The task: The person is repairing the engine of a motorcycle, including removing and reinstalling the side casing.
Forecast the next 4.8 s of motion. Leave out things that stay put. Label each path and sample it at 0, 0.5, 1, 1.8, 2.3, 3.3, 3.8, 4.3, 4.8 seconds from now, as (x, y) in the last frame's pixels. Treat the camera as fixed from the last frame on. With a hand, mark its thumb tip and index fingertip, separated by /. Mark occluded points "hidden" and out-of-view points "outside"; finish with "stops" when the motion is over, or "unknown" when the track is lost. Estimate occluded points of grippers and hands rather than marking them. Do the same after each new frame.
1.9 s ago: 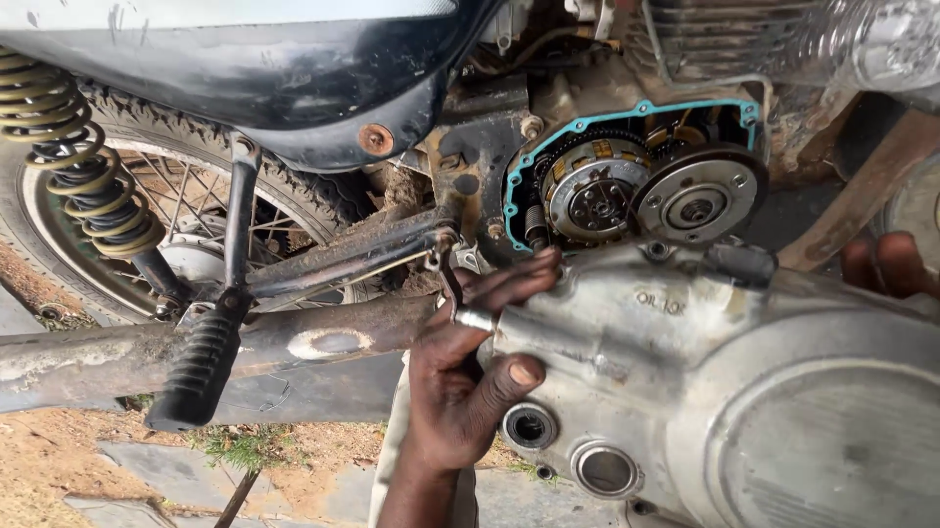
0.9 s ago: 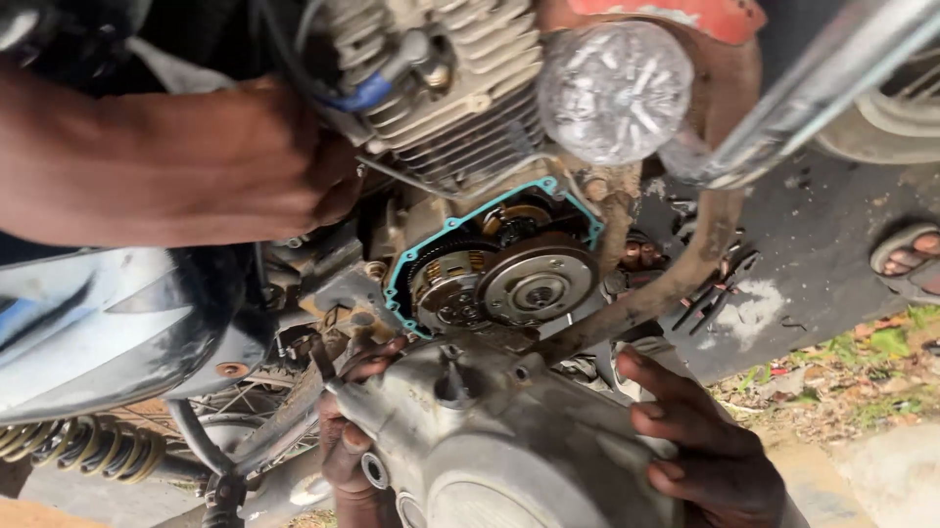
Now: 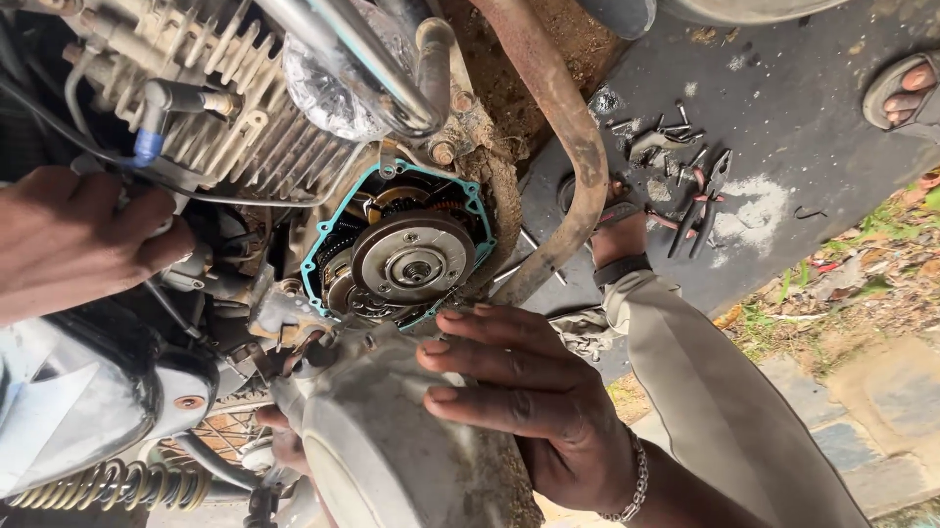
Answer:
silver engine side casing: (404, 433) (353, 460) (289, 458) (271, 509) (317, 483) (301, 466) (329, 430) (326, 416) (334, 412)
left hand: (145, 242)/(148, 220) (149, 248)/(140, 233) (144, 238)/(148, 226) (301, 526)/(340, 488) (334, 498)/(383, 511) outside/(357, 521) (395, 476)/(391, 460) (413, 440)/(415, 434) (421, 451)/(415, 434)
right hand: (478, 404)/(431, 402) (479, 354)/(395, 326) (406, 379)/(313, 359) (258, 505)/(212, 484) (307, 473)/(289, 449) outside (335, 474)/(324, 468) (331, 457)/(318, 458) (349, 449)/(334, 447)

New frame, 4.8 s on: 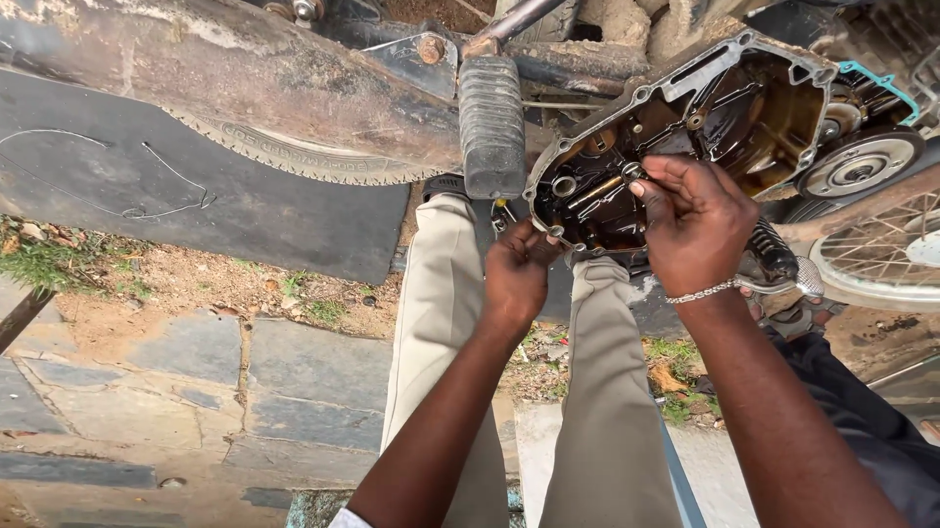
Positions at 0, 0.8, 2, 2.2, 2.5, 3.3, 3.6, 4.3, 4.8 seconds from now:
silver engine side casing: (683, 139) (682, 145) (690, 138) (692, 137) (693, 133) (695, 130) (695, 129) (632, 107) (593, 93)
left hand: (559, 239)/(564, 220) (541, 241)/(558, 233) (563, 240)/(565, 250) (565, 248)/(571, 250) (558, 240)/(569, 237) (538, 218)/(549, 200) (545, 222)/(550, 215) unknown

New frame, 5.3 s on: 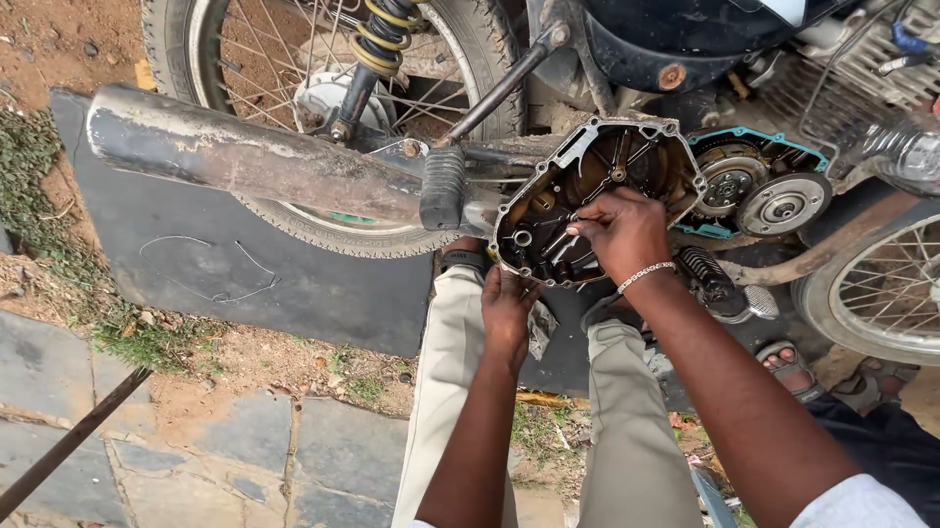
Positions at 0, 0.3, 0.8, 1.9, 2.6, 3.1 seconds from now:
silver engine side casing: (595, 195) (596, 193) (598, 196) (599, 203) (603, 223) (881, 272)
left hand: (507, 268)/(522, 264) (522, 279)/(509, 262) (518, 276)/(503, 262) (506, 268)/(504, 267) (516, 282)/(506, 274) (798, 269)/(782, 250)
right hand: (571, 227)/(582, 216) (573, 224)/(581, 214) (579, 226)/(588, 215) (581, 234)/(590, 222) (672, 189)/(675, 166) outside/(901, 236)

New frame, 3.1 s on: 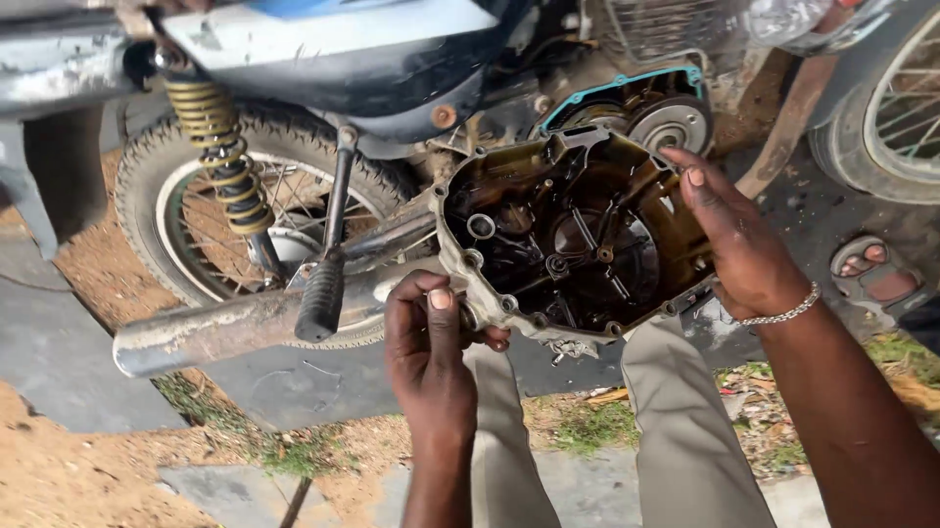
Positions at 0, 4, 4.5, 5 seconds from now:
silver engine side casing: (580, 238) hidden hidden (527, 402)
grey cleaning rag: (570, 351) (718, 173) (749, 167) (735, 200)
right hand: (690, 184)/(663, 156) (681, 182)/(696, 174) (716, 179)/(733, 167) (698, 173)/(703, 166)

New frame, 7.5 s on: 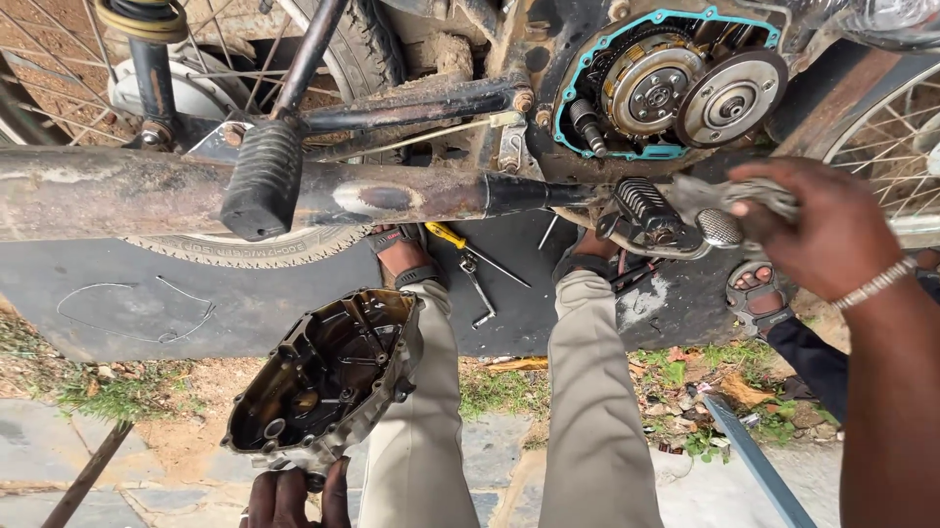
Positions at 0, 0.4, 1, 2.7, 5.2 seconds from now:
silver engine side casing: hidden (303, 411) (196, 402) (244, 386) hidden
grey cleaning rag: (727, 199) (511, 325) hidden (559, 303) (555, 266)
right hand: (733, 213)/(736, 179) (531, 295)/(525, 274) (560, 166)/(635, 162) (690, 314)/(708, 296) (709, 155)/(723, 144)

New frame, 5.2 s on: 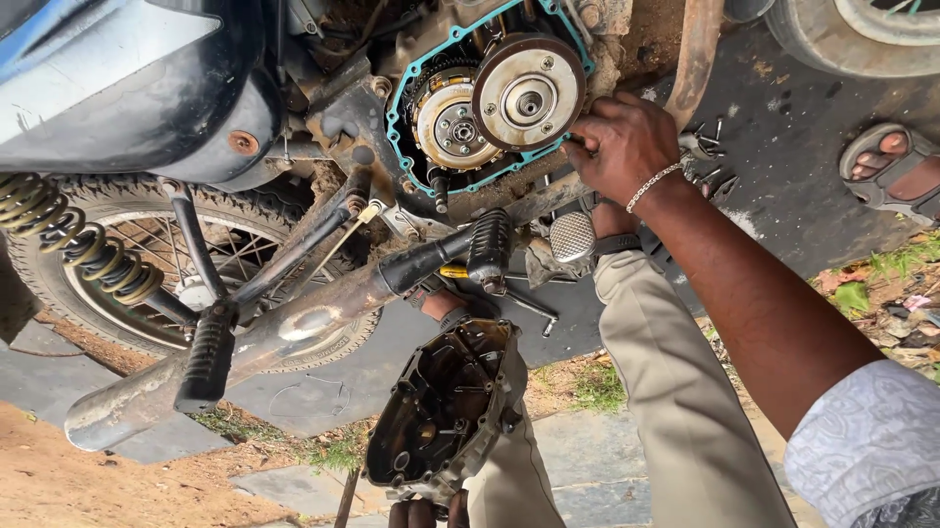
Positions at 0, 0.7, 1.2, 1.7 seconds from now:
silver engine side casing: hidden hidden (453, 414) (435, 438)
right hand: (569, 147)/(574, 132) (571, 152)/(587, 134) (574, 172)/(579, 149) (418, 207)/(404, 197)

